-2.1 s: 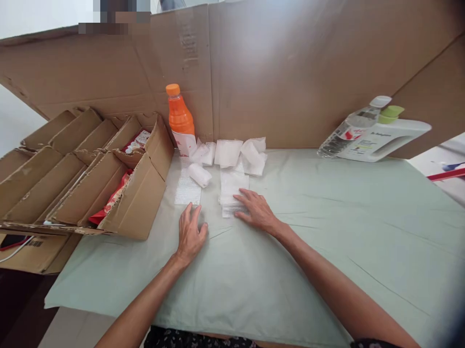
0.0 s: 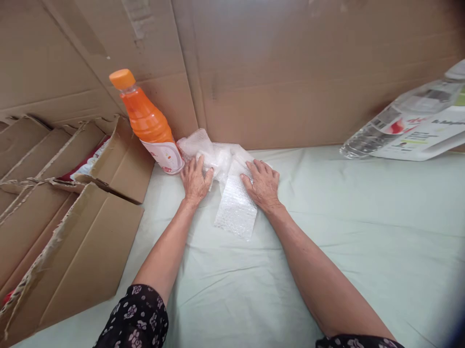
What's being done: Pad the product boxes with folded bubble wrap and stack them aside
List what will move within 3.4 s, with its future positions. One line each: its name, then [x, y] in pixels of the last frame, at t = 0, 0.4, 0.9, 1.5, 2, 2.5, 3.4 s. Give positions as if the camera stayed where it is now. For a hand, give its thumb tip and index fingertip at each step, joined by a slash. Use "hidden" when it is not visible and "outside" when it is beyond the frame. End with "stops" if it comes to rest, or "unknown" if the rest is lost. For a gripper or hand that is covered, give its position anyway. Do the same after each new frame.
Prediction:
cardboard box with red snack packets: [69, 251] [69, 251] [69, 251] [69, 251] [69, 251] [69, 251] [186, 333]
bubble wrap sheet: [237, 205] [234, 200] [242, 166] [231, 171] [241, 167] [239, 171] [239, 171]
small bubble wrap roll: [207, 162] [204, 164] [191, 169] stops
folded bubble wrap piece: [240, 158] [244, 158] [252, 156] [262, 154] hidden hidden hidden
left hand: [209, 170]/[202, 156] [214, 182]/[201, 164] [224, 198]/[224, 187] [214, 193]/[213, 182] [222, 237]/[218, 215] outside outside
right hand: [243, 174]/[245, 163] [246, 173]/[248, 161] [250, 167]/[255, 154] [242, 172]/[244, 161] [258, 161]/[270, 148] [148, 215]/[134, 189] unknown

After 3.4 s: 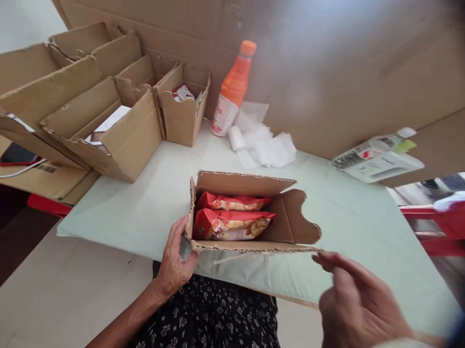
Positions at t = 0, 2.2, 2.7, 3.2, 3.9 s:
cardboard box with red snack packets: [247, 215] [261, 207] [262, 207] [256, 191] [265, 187]
bubble wrap sheet: [275, 152] [267, 155] [282, 150] [330, 184] [308, 216]
left hand: [194, 243]/[188, 218] [224, 220]/[216, 221] [224, 217]/[219, 218] [229, 210]/[222, 201] [233, 205]/[227, 199]
right hand: [327, 264]/[327, 249] [291, 142]/[283, 136] [316, 132]/[312, 130] [375, 206]/[360, 206] [283, 219]/[281, 209]

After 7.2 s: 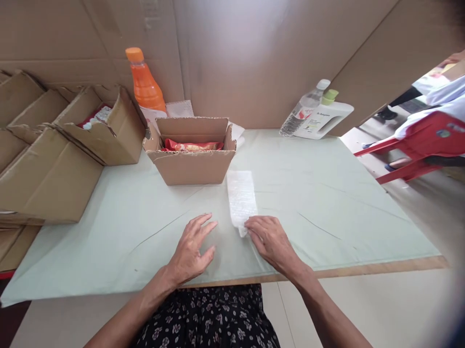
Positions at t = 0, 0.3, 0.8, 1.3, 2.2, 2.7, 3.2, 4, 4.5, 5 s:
cardboard box with red snack packets: [193, 152] [193, 152] [193, 152] [193, 152] [193, 152] [193, 152] [193, 152] [189, 179] [185, 178] [182, 172]
bubble wrap sheet: [242, 200] [231, 224] [229, 221] [226, 224] [223, 229] [215, 243] [221, 244] [253, 156] [205, 192] [203, 187]
left hand: [211, 245]/[219, 226] [216, 254]/[222, 251] [210, 239]/[216, 226] [211, 240]/[216, 228] [207, 242]/[205, 225] [214, 251]/[213, 227] [211, 248]/[216, 221] [171, 210]/[182, 209] [171, 211]/[180, 208] [158, 212]/[156, 201]
right hand: [250, 228]/[244, 228] [242, 254]/[235, 244] [233, 253]/[225, 246] [239, 251]/[233, 243] [235, 244]/[229, 239] [225, 256]/[226, 233] [225, 247]/[223, 245] [260, 157]/[260, 143] [218, 186]/[219, 193] [236, 171]/[228, 170]

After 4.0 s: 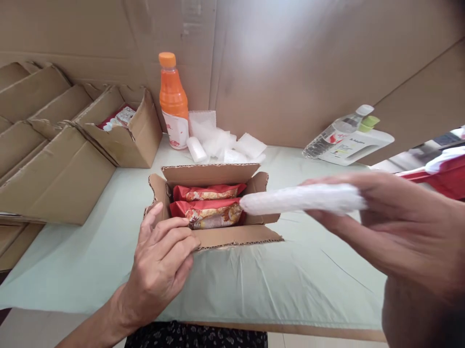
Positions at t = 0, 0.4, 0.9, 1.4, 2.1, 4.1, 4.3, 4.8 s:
cardboard box with red snack packets: [211, 206] [206, 205] [206, 200] [227, 188] [217, 244] hidden [400, 177] [400, 177]
bubble wrap sheet: [302, 200] [223, 218] [225, 216] [229, 241] [235, 270] hidden hidden hidden
left hand: [186, 241]/[200, 243] [186, 242]/[198, 242] [171, 243]/[174, 237] [198, 221]/[191, 203] [174, 263]/[164, 258] [223, 261]/[232, 241] [162, 196]/[165, 178] [127, 128]/[135, 123]
right hand: [312, 204]/[310, 184] [238, 212]/[239, 222] [270, 208]/[258, 202] [259, 219]/[260, 216] [255, 292]/[277, 237] unknown

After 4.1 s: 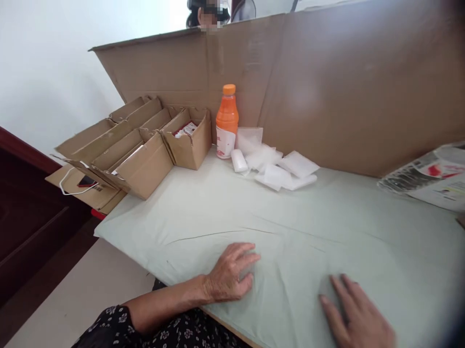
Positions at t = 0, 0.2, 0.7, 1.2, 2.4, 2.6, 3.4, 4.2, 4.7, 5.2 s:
cardboard box with white and maroon snack packets: [187, 138] [187, 138] [185, 139] [168, 201] [241, 192] [236, 191] [233, 194] [234, 192] [205, 181] [206, 180]
long creased bubble wrap strip: [298, 164] [298, 164] [298, 164] [298, 164] [298, 164] [298, 164] [344, 167] [331, 228] stops
wide bubble wrap sheet: [274, 177] [274, 177] [274, 177] [274, 177] [274, 177] [274, 177] [274, 177] [274, 177] [274, 177] [286, 174]
left hand: [247, 270]/[260, 253] [205, 191]/[210, 178] [192, 139]/[198, 136] [138, 228]/[126, 214] [211, 207]/[208, 197] [208, 207]/[205, 199] [207, 209]/[204, 203] [208, 208]/[204, 199] [183, 189]/[186, 182] [184, 190]/[186, 182]

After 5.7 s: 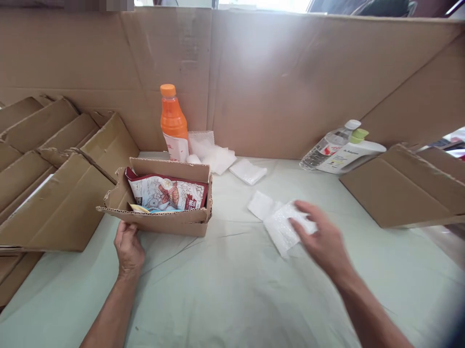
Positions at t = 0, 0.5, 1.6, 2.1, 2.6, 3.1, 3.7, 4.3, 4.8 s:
cardboard box with white and maroon snack packets: [161, 198] [181, 170] [174, 169] stops
long creased bubble wrap strip: [265, 207] [265, 207] [265, 207] [270, 208] [246, 238] [254, 234] [254, 234] [254, 234] [262, 228]
wide bubble wrap sheet: [289, 227] [287, 223] [266, 240] [209, 296] [207, 303] outside [259, 283] [251, 272] [251, 267]
left hand: [135, 223]/[135, 219] [158, 193]/[156, 190] [192, 274]/[188, 251] [199, 293]/[198, 271] [194, 299]/[190, 276] outside [257, 331]/[251, 291] [219, 320]/[223, 288] [234, 334]/[257, 305]
right hand: [286, 220]/[287, 206] [211, 200]/[210, 183] [260, 264]/[245, 252] [321, 265]/[302, 245] [267, 301]/[263, 285] [303, 325]/[285, 297] [263, 236]/[264, 230] [286, 287]/[271, 271] [272, 317]/[266, 318]

